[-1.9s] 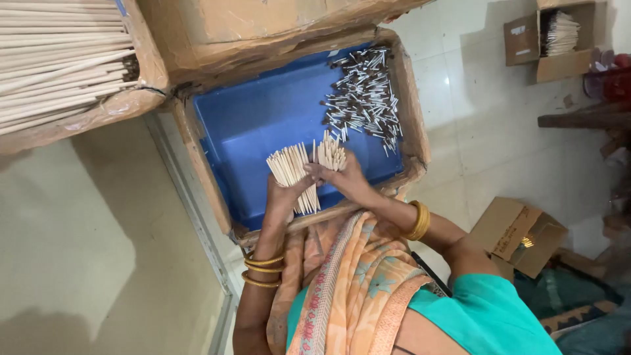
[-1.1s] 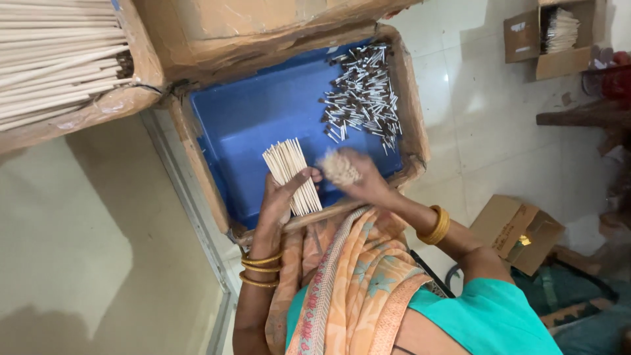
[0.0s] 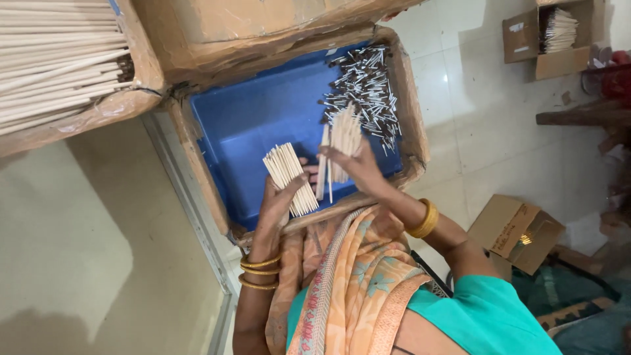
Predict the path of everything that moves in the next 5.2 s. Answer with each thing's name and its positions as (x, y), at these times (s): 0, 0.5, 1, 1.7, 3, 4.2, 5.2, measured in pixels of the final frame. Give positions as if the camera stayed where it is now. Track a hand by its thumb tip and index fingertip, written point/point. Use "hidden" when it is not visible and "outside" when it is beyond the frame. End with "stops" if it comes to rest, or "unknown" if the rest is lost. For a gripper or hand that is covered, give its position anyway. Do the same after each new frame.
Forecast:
bundle of wooden sticks: (343, 144) (342, 182) (332, 189) (326, 157) (334, 187) (340, 187) (330, 160)
left hand: (306, 174)/(307, 160) (307, 171)/(309, 166) (303, 172)/(307, 162) (309, 187)/(308, 160) (303, 191)/(308, 169) (307, 195)/(309, 158) (313, 187)/(310, 162)
right hand: (326, 152)/(322, 143) (330, 197)/(328, 170) (330, 196)/(313, 186) (310, 169)/(309, 161) (334, 193)/(317, 186) (324, 200)/(318, 174) (314, 173)/(312, 164)

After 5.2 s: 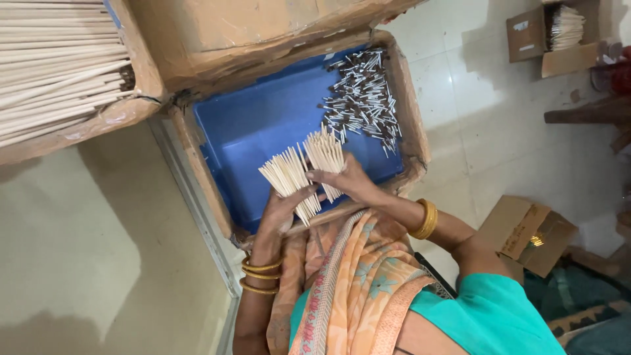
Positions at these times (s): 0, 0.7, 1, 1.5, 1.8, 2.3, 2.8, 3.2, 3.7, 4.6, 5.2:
bundle of wooden sticks: (326, 161) (326, 161) (327, 162) (328, 167) (317, 158) (336, 161) (323, 199) (327, 196) (345, 158) (329, 187) (320, 161)
bundle of wooden sticks: (292, 183) (289, 186) (287, 185) (288, 186) (289, 187) (283, 188) (279, 180) (277, 174) (287, 183) (289, 183) (293, 181)
left hand: (311, 188)/(307, 164) (307, 187)/(301, 159) (306, 186)/(299, 155) (305, 187)/(302, 162) (307, 187)/(301, 157) (296, 187)/(303, 165) (296, 177)/(304, 160) (299, 168)/(299, 153) (300, 183)/(307, 159) (304, 188)/(310, 160) (310, 190)/(306, 168)
right hand: (311, 174)/(309, 166) (310, 173)/(307, 158) (312, 172)/(306, 158) (311, 190)/(316, 158) (302, 174)/(297, 160) (327, 182)/(323, 164) (320, 193)/(310, 189) (314, 202)/(317, 173) (335, 173)/(332, 162) (324, 202)/(323, 174) (310, 178)/(309, 169)

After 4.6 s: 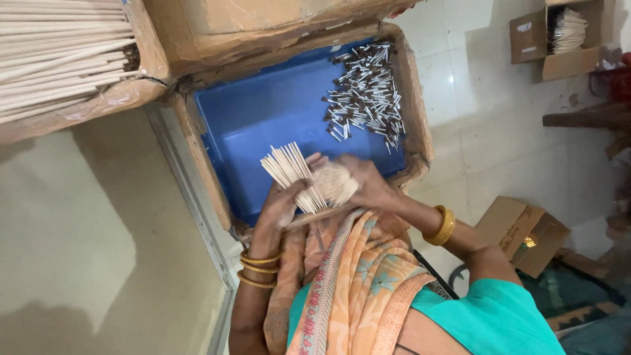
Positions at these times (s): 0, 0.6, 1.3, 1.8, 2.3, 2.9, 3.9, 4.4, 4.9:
bundle of wooden sticks: (334, 183) (325, 157) (329, 195) (342, 150) (325, 199) (325, 193) (336, 162) (337, 185) (333, 171)
right hand: (329, 198)/(329, 170) (315, 173)/(314, 165) (323, 183)/(320, 175) (331, 171)/(326, 151) (323, 203)/(316, 176) (328, 196)/(312, 183) (327, 188)/(329, 149) (326, 192)/(330, 171) (321, 196)/(330, 158)

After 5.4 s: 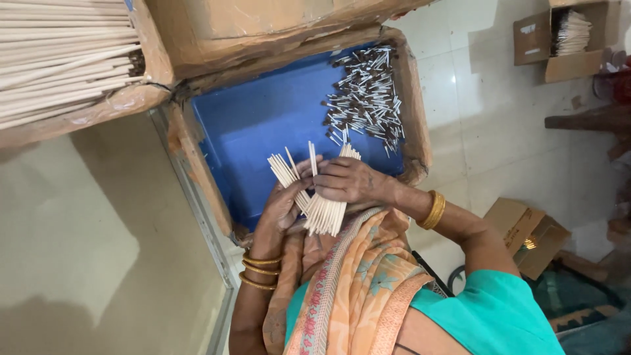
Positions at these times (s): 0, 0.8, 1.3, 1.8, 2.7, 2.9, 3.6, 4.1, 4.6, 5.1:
bundle of wooden sticks: (331, 195) (322, 159) (360, 161) (346, 175) (349, 185) (359, 148) (327, 159) (352, 162) (318, 202) (310, 172)
bundle of wooden sticks: (291, 181) (297, 186) (293, 178) (299, 181) (301, 182) (302, 180) (305, 182) (299, 183) hidden hidden
left hand: (311, 182)/(319, 159) (309, 184)/(309, 157) (298, 165)/(301, 148) (306, 187)/(313, 160) (315, 191)/(320, 156) (315, 186)/(317, 151) (316, 188)/(314, 161) (308, 177)/(317, 154) (307, 190)/(319, 163) (300, 146)/(320, 133)
right hand: (327, 189)/(319, 187) (314, 172)/(309, 156) (348, 178)/(346, 163) (342, 191)/(344, 164) (346, 175)/(342, 164) (340, 169)/(343, 146) (312, 177)/(309, 159) (342, 182)/(340, 164) (323, 195)/(307, 183) (312, 183)/(307, 149)

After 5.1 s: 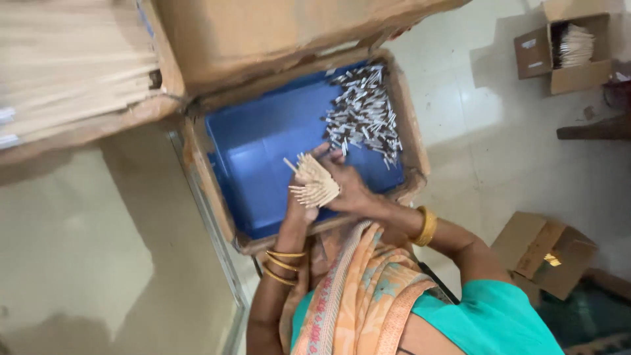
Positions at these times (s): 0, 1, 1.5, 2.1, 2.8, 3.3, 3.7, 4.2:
bundle of wooden sticks: (315, 182) (289, 165) (320, 134) outside outside outside outside outside
right hand: (318, 193)/(313, 161) (313, 189)/(298, 180) (324, 164)/(306, 140) (271, 8)/outside outside (285, 17)/outside (312, 51)/outside outside

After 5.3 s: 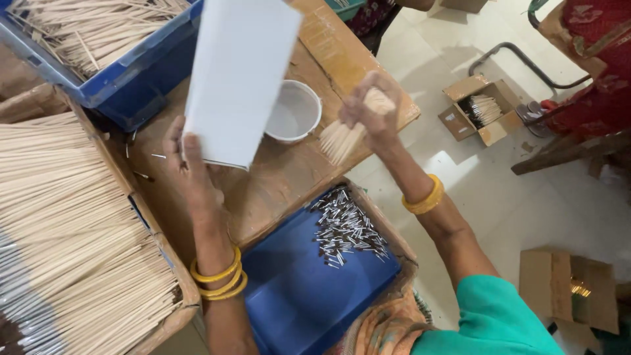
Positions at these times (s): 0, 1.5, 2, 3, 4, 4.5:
bundle of wooden sticks: (355, 125) (274, 89) (271, 89) (374, 65) (403, 76) (400, 61)
white cardboard box cover: (240, 79) (91, 100) (91, 98) (272, 95) (267, 94) (263, 94)
left hand: (194, 136)/(185, 118) (93, 191)/(94, 155) (91, 185)/(97, 151) (257, 158)/(223, 110) (257, 158)/(219, 107) (255, 156)/(218, 106)
right hand: (346, 105)/(357, 104) (248, 81)/(266, 75) (246, 81)/(260, 76) (361, 44)/(372, 43) (388, 63)/(397, 64) (398, 34)/(399, 37)

